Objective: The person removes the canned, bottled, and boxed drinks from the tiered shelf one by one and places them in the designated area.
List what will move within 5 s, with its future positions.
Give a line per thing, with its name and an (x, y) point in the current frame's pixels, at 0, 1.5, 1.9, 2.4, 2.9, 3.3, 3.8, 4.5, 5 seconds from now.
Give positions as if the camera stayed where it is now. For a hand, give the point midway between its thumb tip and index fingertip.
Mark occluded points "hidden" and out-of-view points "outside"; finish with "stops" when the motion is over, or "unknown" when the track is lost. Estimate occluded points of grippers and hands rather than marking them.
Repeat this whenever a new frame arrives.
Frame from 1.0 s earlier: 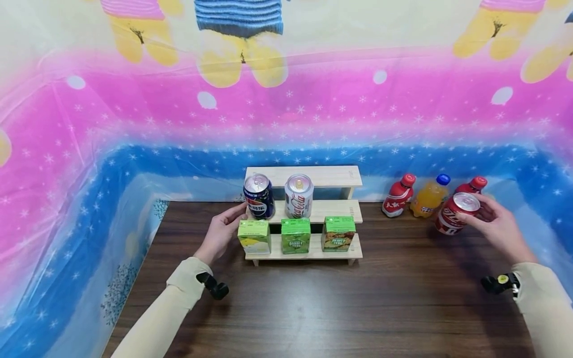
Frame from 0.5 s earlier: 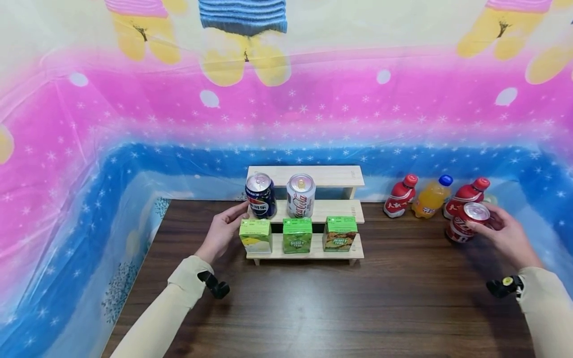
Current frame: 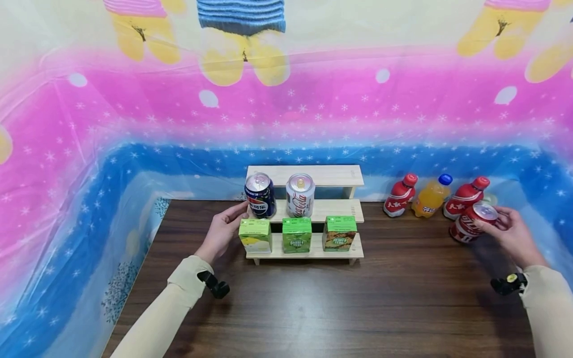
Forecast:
right hand: (467, 213) (480, 216) (482, 209) (451, 202) (422, 194) (391, 189) (356, 181) (304, 182) (293, 186)

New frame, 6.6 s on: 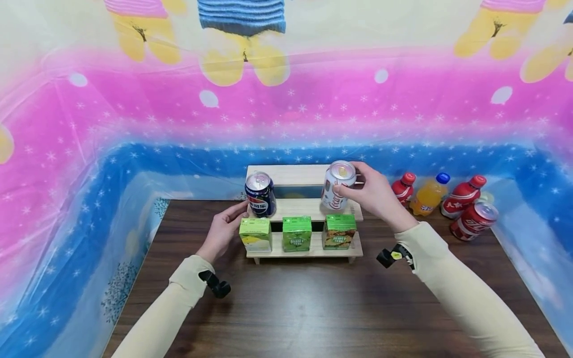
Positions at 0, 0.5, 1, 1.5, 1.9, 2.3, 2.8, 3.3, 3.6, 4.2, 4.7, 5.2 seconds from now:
silver Diet Coke can: (338, 186) (372, 183) (407, 187) (431, 199) (436, 211) (435, 216) stops
right hand: (332, 177) (366, 174) (400, 179) (421, 192) (425, 204) (425, 209) (426, 211) (430, 211) (432, 211) (434, 205) (423, 191) (389, 184)

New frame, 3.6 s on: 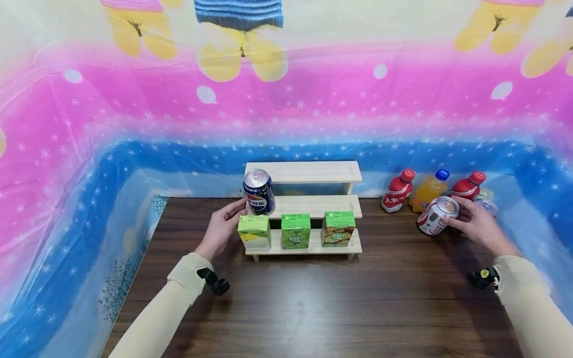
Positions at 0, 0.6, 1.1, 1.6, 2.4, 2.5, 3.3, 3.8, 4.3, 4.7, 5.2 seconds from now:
right hand: (431, 208) (434, 202) (423, 188) (388, 181) (339, 173) (330, 173) (282, 174) (262, 179) (251, 182) stops

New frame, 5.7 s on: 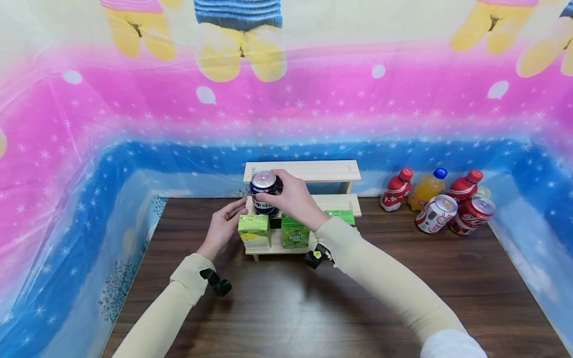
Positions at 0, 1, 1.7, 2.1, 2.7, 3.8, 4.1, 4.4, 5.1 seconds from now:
dark blue Pepsi can: (265, 193) (301, 182) (342, 177) (367, 178) (396, 186) (411, 205) (408, 211) (403, 215) (403, 216)
right hand: (258, 184) (294, 172) (335, 167) (360, 167) (390, 175) (404, 197) (399, 202) (395, 206) (396, 207)

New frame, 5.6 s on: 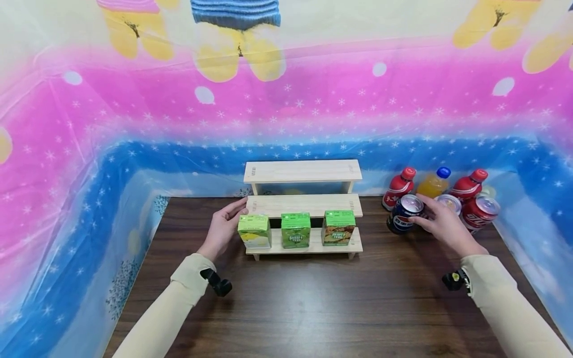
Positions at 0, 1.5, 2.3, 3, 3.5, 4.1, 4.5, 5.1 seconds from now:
green and orange juice box: (338, 228) (338, 228) (339, 228) (341, 229) (355, 232) (389, 236) (425, 237) (477, 244)
right hand: (400, 206) (356, 211) (335, 219) (339, 219) (352, 223) (386, 226) (423, 228) (472, 234)

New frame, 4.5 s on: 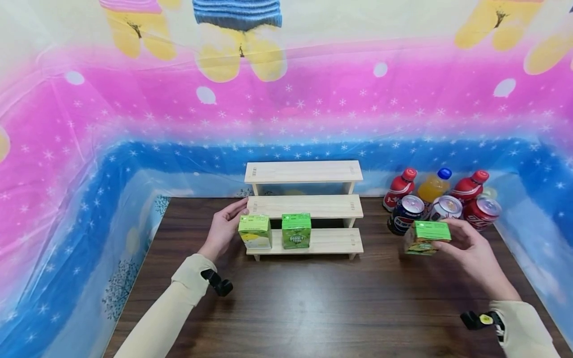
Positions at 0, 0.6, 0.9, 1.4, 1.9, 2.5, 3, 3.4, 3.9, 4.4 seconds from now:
green and orange juice box: (426, 238) (478, 245) (489, 246) stops
right hand: (424, 229) (473, 235) (483, 235) (489, 237) (487, 234) (490, 233) (501, 246) (498, 249) (480, 246) (447, 238)

